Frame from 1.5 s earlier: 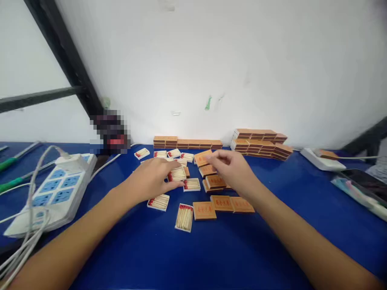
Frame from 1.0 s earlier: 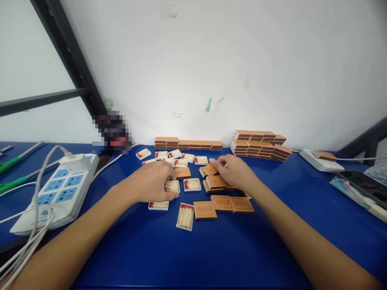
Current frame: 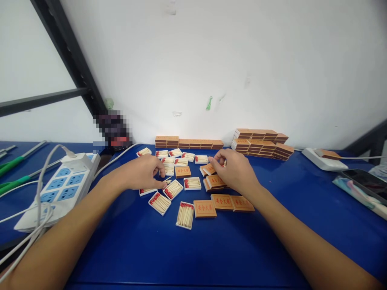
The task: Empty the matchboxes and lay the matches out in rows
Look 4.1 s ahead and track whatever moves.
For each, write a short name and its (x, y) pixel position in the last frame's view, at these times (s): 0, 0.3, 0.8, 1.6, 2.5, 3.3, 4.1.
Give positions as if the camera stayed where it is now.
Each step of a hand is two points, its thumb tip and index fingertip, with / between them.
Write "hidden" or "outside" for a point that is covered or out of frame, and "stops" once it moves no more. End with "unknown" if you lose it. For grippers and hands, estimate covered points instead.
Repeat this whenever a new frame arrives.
loose red-tipped matches: (167, 180) (169, 182) (170, 181) (167, 179) (169, 178) (158, 183) (163, 198)
left hand: (167, 187)/(162, 180) (167, 186)/(163, 188) (166, 186)/(163, 187) (165, 169)/(162, 170) (165, 181)/(165, 181) (160, 187)/(158, 189) (160, 199)/(160, 202)

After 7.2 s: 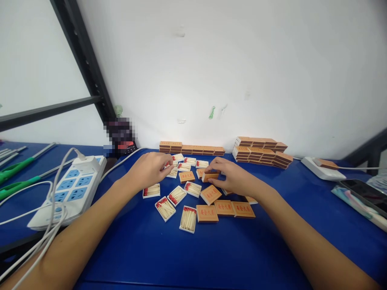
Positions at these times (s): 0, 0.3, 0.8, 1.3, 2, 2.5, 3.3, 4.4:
orange matchbox sleeve: (210, 176) (207, 170) (205, 170) (204, 171) (204, 169) (205, 168) (202, 171) (206, 174)
orange matchbox sleeve: (200, 173) (200, 173) (200, 173) (206, 180) (205, 173) (204, 172) (200, 176) (205, 178)
right hand: (209, 179)/(205, 176) (208, 168)/(203, 167) (204, 181)/(202, 170) (208, 184)/(210, 179) (206, 176)/(206, 169) (204, 175)/(206, 167) (202, 179)/(204, 171) (208, 182)/(210, 173)

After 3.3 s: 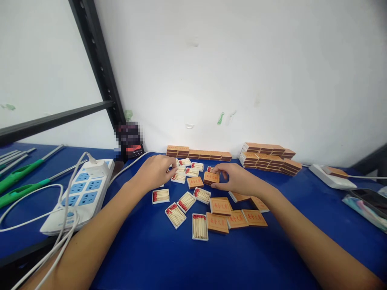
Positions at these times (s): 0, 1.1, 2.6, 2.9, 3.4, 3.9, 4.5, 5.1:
orange matchbox sleeve: (211, 176) (216, 179) (206, 151) stops
orange matchbox sleeve: (210, 182) (215, 185) (194, 149) stops
left hand: (174, 169)/(172, 172) (174, 169)/(173, 172) (169, 165)/(168, 168) (169, 163)/(167, 166) (169, 162)/(167, 164) (177, 163)/(173, 154) (177, 160)/(173, 155) (192, 188)/(191, 179)
right hand: (211, 184)/(213, 176) (218, 189)/(219, 179) (207, 156)/(209, 149) (204, 153)/(207, 150) (199, 152)/(205, 151) (201, 153)/(207, 152) (197, 171)/(199, 167) (199, 187)/(199, 180)

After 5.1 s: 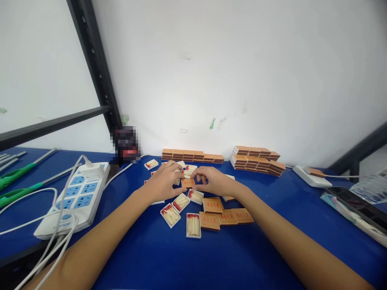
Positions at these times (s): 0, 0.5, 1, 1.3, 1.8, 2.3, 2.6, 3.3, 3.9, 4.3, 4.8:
orange matchbox sleeve: (188, 183) (190, 175) (204, 168) (213, 154) (208, 154) stops
orange matchbox sleeve: (213, 205) (213, 205) (213, 205) (213, 205) (213, 205) (214, 205) (213, 199) (210, 179) (215, 183) (218, 184) (218, 184)
white tray of matches: hidden hidden (188, 176) (188, 184) (187, 183) (189, 183) (189, 183) (189, 183) (189, 183) (189, 183) hidden
white tray of matches: hidden hidden hidden hidden hidden hidden hidden (195, 181) (176, 186) (174, 190) hidden
left hand: (186, 189)/(185, 180) (186, 182)/(184, 175) (190, 183)/(187, 173) (191, 190)/(188, 181) (187, 187)/(187, 181) (200, 191)/(199, 187) (208, 209)/(205, 193) (197, 190)/(195, 178) (174, 192)/(172, 186) (174, 194)/(167, 192) (201, 199)/(199, 185)
right hand: (193, 188)/(193, 182) (194, 177)/(197, 178) (204, 164)/(210, 171) (216, 151)/(220, 158) (214, 153)/(216, 156) (218, 210)/(215, 198) (218, 208)/(217, 198) (211, 176)/(216, 186) (214, 180)/(226, 186) (218, 204)/(215, 194) (218, 202)/(218, 196)

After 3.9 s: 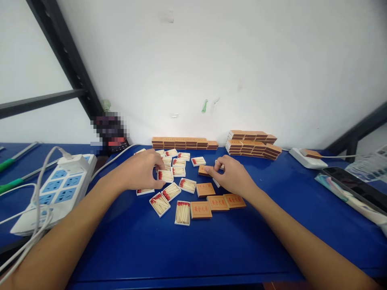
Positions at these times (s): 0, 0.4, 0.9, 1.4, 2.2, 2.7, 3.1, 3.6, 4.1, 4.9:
orange matchbox sleeve: (206, 189) (205, 189) (204, 182) (195, 178) (210, 162) (205, 167) stops
orange matchbox sleeve: (217, 182) (217, 182) (217, 182) (217, 182) (217, 182) (223, 180) (223, 179) (200, 176) (208, 182) (196, 172)
white tray of matches: hidden hidden hidden hidden (193, 183) (195, 194) stops
left hand: (163, 182)/(161, 175) (164, 184)/(157, 182) (191, 188)/(190, 173) (189, 184)/(191, 175) (195, 192)/(196, 180) (199, 202)/(198, 191) (200, 194)/(200, 180) (194, 185)/(194, 175) (194, 186)/(195, 178) (194, 180)/(192, 170)
right hand: (205, 167)/(218, 173) (209, 191)/(207, 182) (208, 190)/(210, 184) (198, 185)/(198, 172) (213, 157)/(217, 167) (216, 171)/(220, 170) (227, 187)/(224, 176) (206, 182)/(207, 177) (215, 187)/(206, 182) (202, 176)/(205, 172)

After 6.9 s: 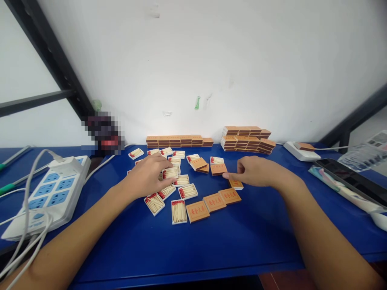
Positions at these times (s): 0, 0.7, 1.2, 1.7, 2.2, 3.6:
orange matchbox sleeve: (236, 183) (206, 172) (197, 170) (191, 169) (190, 167) (220, 166)
white tray of matches: hidden hidden hidden hidden (179, 172) (170, 169)
left hand: (175, 179)/(173, 172) (192, 186)/(191, 167) (195, 185)/(195, 164) (187, 179)/(191, 168) (187, 174)/(187, 163) (171, 174)/(172, 164)
right hand: (222, 175)/(242, 177) (201, 182)/(198, 172) (191, 164)/(199, 166) (192, 161)/(201, 168) (194, 163)/(198, 167) (237, 208)/(229, 189)

